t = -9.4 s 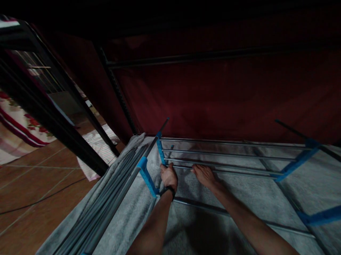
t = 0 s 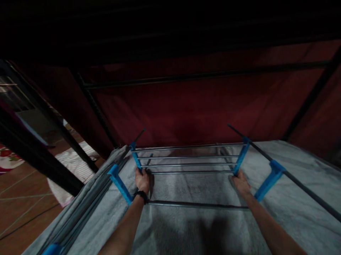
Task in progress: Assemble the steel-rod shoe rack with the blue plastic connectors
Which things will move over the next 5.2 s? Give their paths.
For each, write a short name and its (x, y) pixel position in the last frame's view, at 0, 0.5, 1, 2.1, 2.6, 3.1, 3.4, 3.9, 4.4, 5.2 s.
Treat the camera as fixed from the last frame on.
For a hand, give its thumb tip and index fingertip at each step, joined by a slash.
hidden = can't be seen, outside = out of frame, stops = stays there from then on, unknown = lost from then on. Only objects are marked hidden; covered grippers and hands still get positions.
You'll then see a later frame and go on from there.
left hand: (144, 169)/(143, 168) (166, 174)/(166, 168) (235, 160)/(235, 157) (240, 156)/(237, 154) unknown

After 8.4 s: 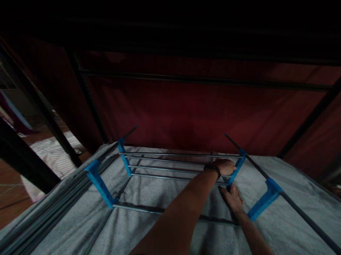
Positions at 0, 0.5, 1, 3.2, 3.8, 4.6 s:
left hand: (237, 170)/(233, 171) (234, 169)/(231, 169) (235, 169)/(232, 168) outside outside unknown
right hand: (224, 187)/(230, 182) (223, 186)/(231, 180) (222, 187)/(231, 180) outside/(196, 236) (218, 242)/(211, 225) (197, 205)/(188, 191)

